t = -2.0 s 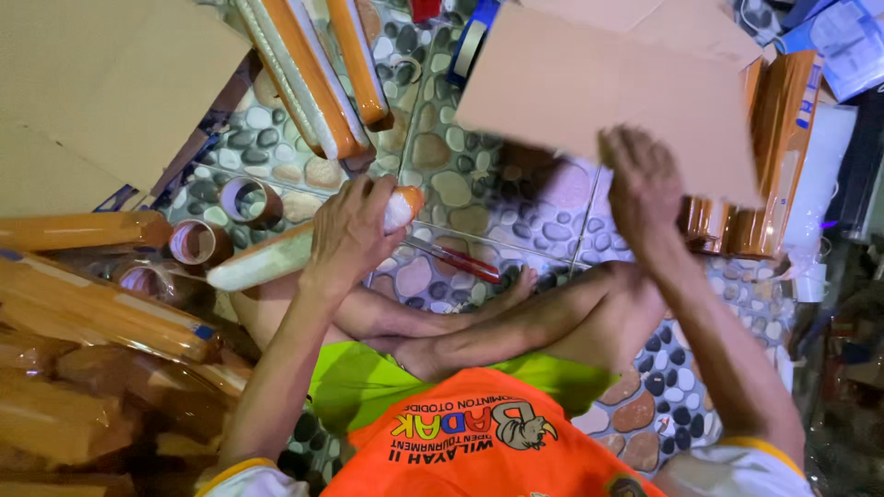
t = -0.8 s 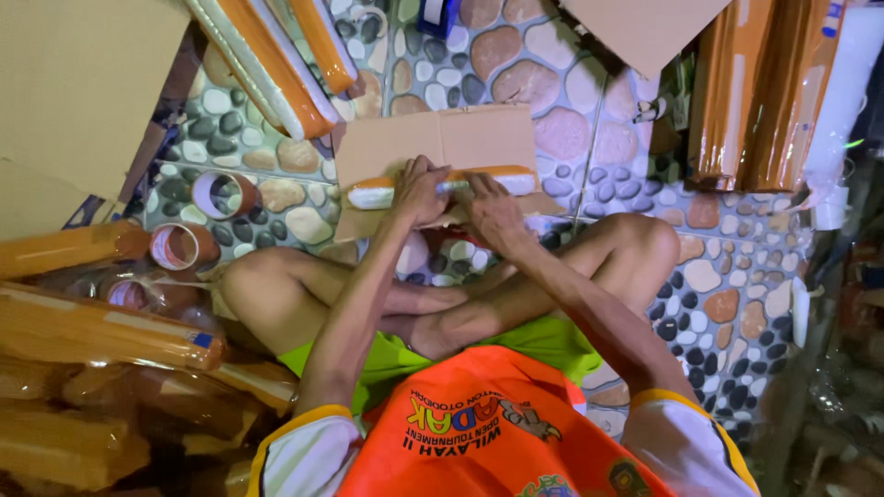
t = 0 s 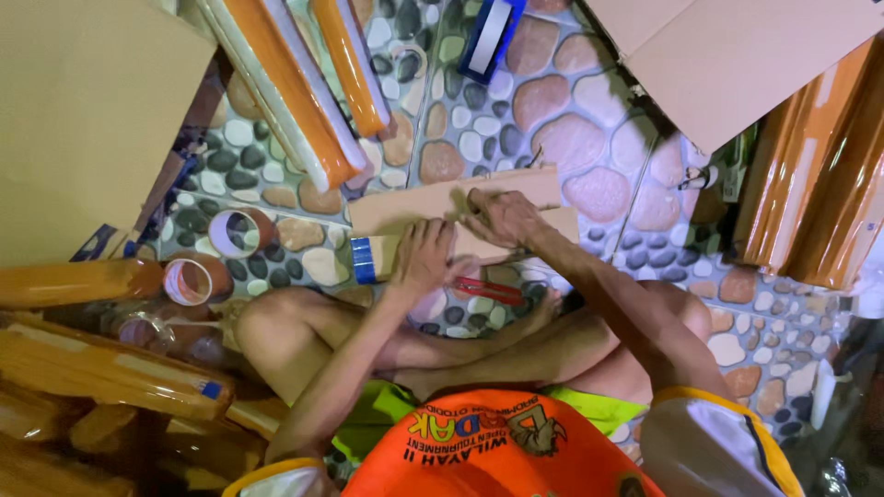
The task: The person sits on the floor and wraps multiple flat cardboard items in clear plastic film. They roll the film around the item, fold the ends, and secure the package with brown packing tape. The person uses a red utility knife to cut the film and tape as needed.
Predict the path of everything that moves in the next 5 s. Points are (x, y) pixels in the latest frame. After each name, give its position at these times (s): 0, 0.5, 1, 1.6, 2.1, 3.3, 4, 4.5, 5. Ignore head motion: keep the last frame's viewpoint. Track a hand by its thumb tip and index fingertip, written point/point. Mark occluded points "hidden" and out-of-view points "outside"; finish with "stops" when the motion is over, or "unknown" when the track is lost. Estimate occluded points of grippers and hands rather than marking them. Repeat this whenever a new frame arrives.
cardboard wrapper with purple logo: (460, 225) (463, 222) (458, 245) (452, 238) (444, 226) (449, 235) (444, 221) (452, 224) (451, 230)
brown packing tape roll: (240, 232) (240, 232) (240, 232) (240, 232) (240, 232) (240, 232) (488, 259) (480, 257) (483, 206)
left hand: (477, 267)/(455, 231) (466, 249)/(454, 241) (461, 277)/(451, 250) (464, 279)/(459, 234) (478, 265)/(466, 202) (402, 233)/(401, 231) (459, 249)/(446, 213) (452, 223)/(448, 211) (458, 233)/(451, 218)
right hand: (466, 226)/(476, 217) (509, 255)/(502, 237) (482, 281)/(488, 252) (464, 262)/(485, 232) (460, 223)/(482, 212) (246, 216)/(247, 196) (473, 290)/(506, 283) (478, 257)/(476, 250) (474, 219)/(480, 210)

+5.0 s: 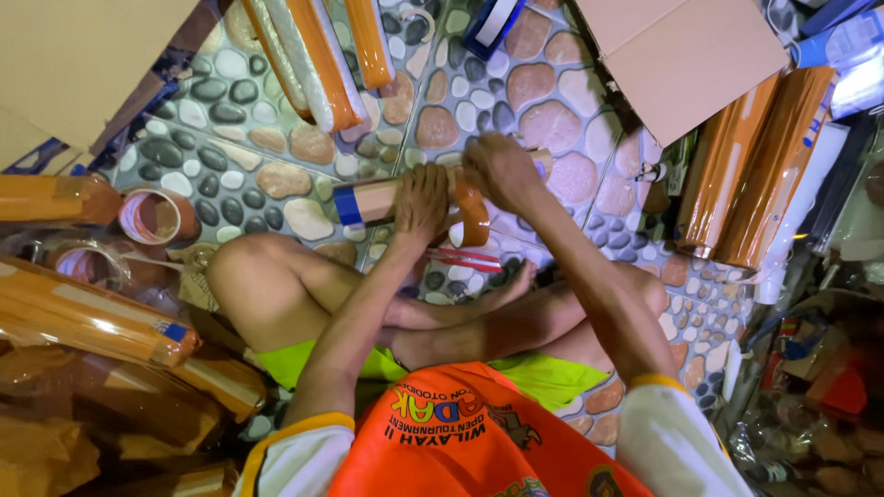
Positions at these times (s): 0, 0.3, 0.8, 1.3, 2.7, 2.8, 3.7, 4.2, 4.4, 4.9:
cardboard wrapper with purple logo: (442, 189) (443, 186) (440, 184) (434, 163) (413, 191) (411, 191) (470, 175) (354, 181) (354, 171) (421, 193)
brown packing tape roll: (477, 166) (454, 145) (470, 215) (493, 238) (541, 200) (524, 205) (541, 203) (493, 229) (488, 229) (634, 248)
left hand: (449, 192)/(443, 177) (454, 185)/(444, 168) (435, 176)/(436, 182) (431, 192)/(426, 138) (429, 189)/(411, 183) (431, 188)/(412, 182) (459, 162)/(454, 121) (245, 146)/(237, 150) (272, 129)/(213, 133) (506, 266)/(537, 192)
right hand: (466, 180)/(472, 170) (441, 169)/(439, 143) (455, 209)/(484, 207) (485, 253)/(489, 236) (534, 191)/(548, 200) (497, 213)/(525, 214) (513, 195)/(519, 196) (480, 238)/(500, 240) (468, 233)/(477, 230) (603, 256)/(594, 253)

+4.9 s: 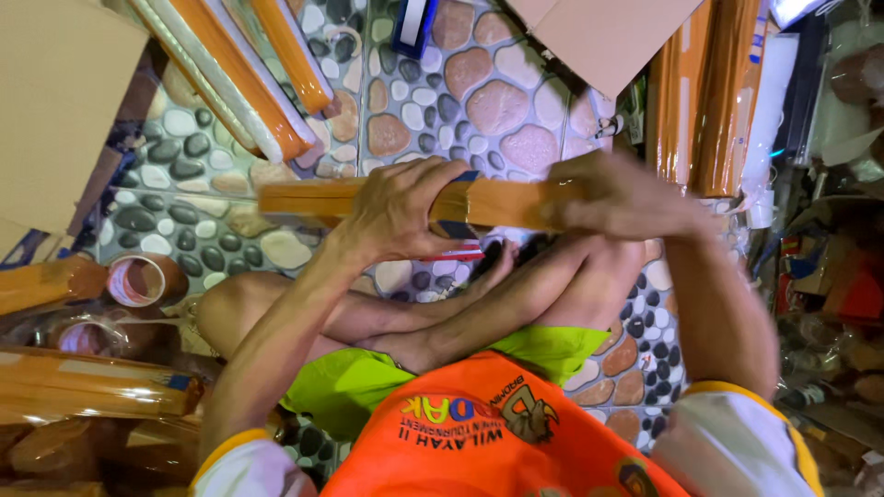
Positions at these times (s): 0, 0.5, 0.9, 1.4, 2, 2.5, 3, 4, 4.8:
cardboard wrapper with purple logo: (366, 202) (333, 169) (293, 211) (298, 237) (366, 156) (307, 217) (308, 210) (282, 206) (365, 207)
brown packing tape roll: (573, 204) (400, 173) (438, 217) (432, 233) (421, 149) (461, 221) (489, 225) (440, 213) (479, 238)
left hand: (466, 251)/(474, 174) (359, 185)/(267, 98) (174, 203)/(149, 180) (402, 262)/(397, 207) (328, 132)/(321, 99) (161, 221)/(173, 206) (432, 259)/(426, 196) (140, 214)/(174, 193) (448, 273)/(468, 202)
right hand: (548, 220)/(540, 219) (374, 177)/(398, 189) (407, 237)/(438, 231) (413, 246)/(432, 245) (424, 161)/(419, 147) (439, 228)/(463, 231) (479, 239)/(461, 215) (422, 226)/(446, 223) (468, 243)/(478, 245)

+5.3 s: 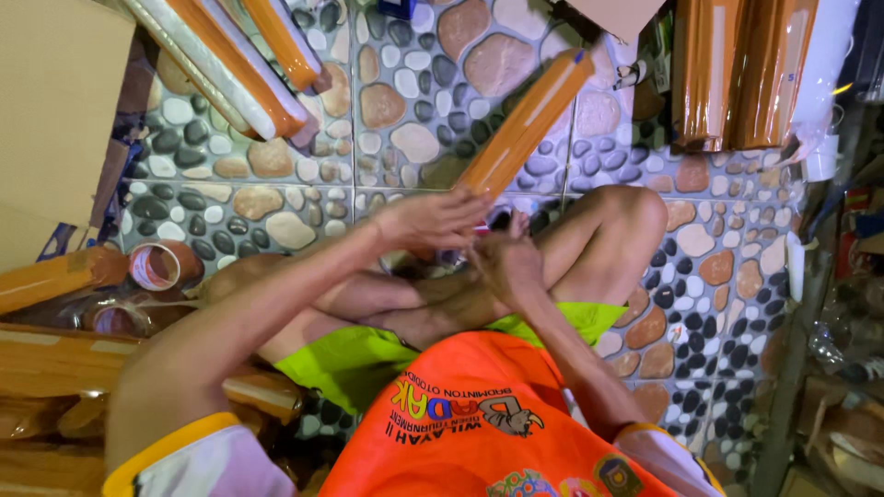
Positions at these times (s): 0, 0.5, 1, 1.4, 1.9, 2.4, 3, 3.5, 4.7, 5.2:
cardboard wrapper with purple logo: (522, 131) (496, 134) (507, 179) (504, 177) (502, 175) (502, 175) (498, 169) outside (763, 20) (763, 20)
brown packing tape roll: (490, 246) (375, 166) (371, 203) (343, 201) (347, 192) (337, 200) (368, 153) (325, 201) (266, 205) (266, 205)
red utility knife: (426, 226) (426, 226) (426, 226) (426, 226) (429, 237) (401, 204) (420, 227) (420, 227) (407, 151) (366, 85)
cardboard wrapper with blue lettering: hidden hidden hidden hidden hidden hidden hidden outside (556, 94) (417, 172)
left hand: (480, 242)/(481, 243) (400, 163)/(392, 142) (397, 192)/(387, 194) (367, 179)/(371, 189) (378, 200)/(366, 188) (369, 189)/(364, 191) (387, 155)/(372, 148) (360, 210)/(346, 191) (400, 165)/(402, 140) (413, 251)/(403, 225)
right hand: (472, 262)/(481, 247) (451, 159)/(448, 136) (453, 215)/(455, 166) (443, 223)/(450, 176) (429, 243)/(426, 233) (394, 217)/(391, 199) (496, 203)/(488, 149) (732, 17)/outside (623, 163)/(621, 143) (471, 230)/(460, 213)

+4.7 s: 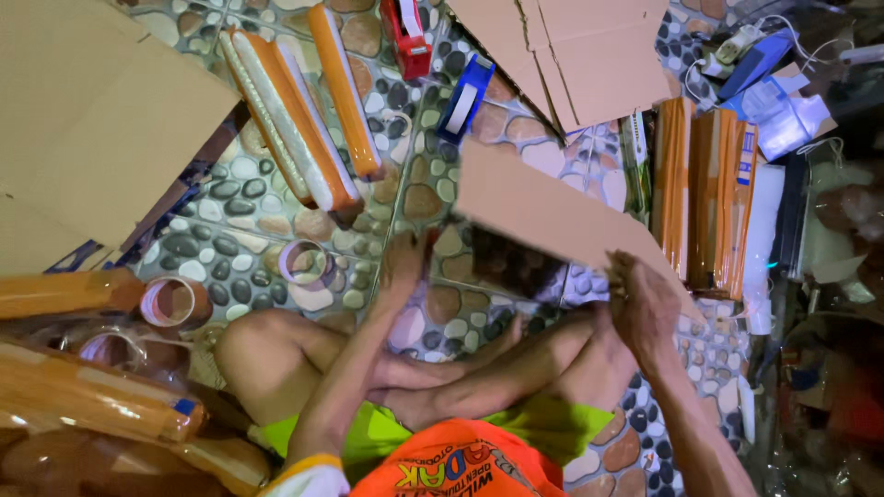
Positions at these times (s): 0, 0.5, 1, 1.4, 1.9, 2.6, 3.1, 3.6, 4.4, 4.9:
red utility knife: (430, 243) (412, 177) stops
cardboard wrapper with blue lettering: (566, 224) (442, 262) (434, 265) (435, 262) (444, 258) (425, 261) (425, 264) (433, 260) (428, 256) (427, 245)
slim orange wrapped bundle: (344, 91) (344, 91) (344, 91) (344, 91) (344, 91) (336, 102) (432, 265) hidden hidden hidden
left hand: (426, 253)/(432, 233) (425, 331)/(421, 305) (425, 316)/(432, 257) (440, 310)/(432, 293) (409, 285)/(406, 285) (414, 318)/(387, 299) (436, 323)/(432, 307) (443, 297)/(434, 281) (444, 292)/(425, 262) (431, 288)/(431, 238)
right hand: (617, 286)/(617, 270) (478, 322)/(470, 305) (448, 289)/(462, 259) (456, 308)/(461, 287) (485, 301)/(495, 283) (334, 146)/(363, 116) (495, 294)/(480, 264) (470, 302)/(469, 278) (443, 299)/(457, 256) (436, 275)/(455, 243)

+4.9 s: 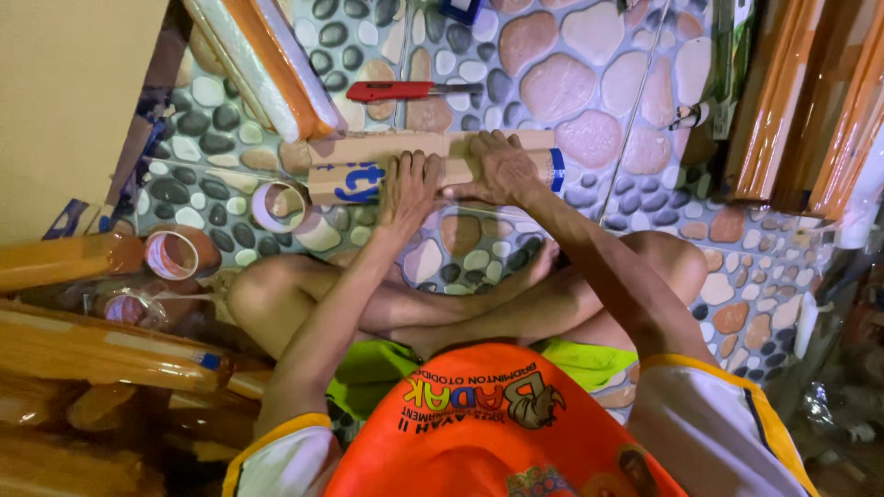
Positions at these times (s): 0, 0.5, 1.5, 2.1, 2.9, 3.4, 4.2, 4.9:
brown packing tape roll: (282, 206) (282, 206) (282, 206) (276, 214) (472, 223) (494, 260) (458, 153) (475, 209)
cardboard wrapper with blue lettering: (435, 168) (430, 158) (440, 193) (436, 197) (439, 182) (437, 176) (437, 199) (431, 181)
left hand: (444, 216)/(438, 161) (450, 193)/(436, 141) (466, 218)/(439, 176) (471, 220)/(438, 182) (450, 200)/(435, 171) (439, 187)/(434, 170) (446, 202)/(440, 179) (431, 201)/(427, 173)
right hand: (447, 206)/(469, 162) (447, 167)/(470, 145) (458, 167)/(474, 167) (276, 208)/(302, 192) (457, 253)/(486, 227) (497, 277)/(491, 273) (445, 178)/(451, 152) (462, 198)/(472, 206)

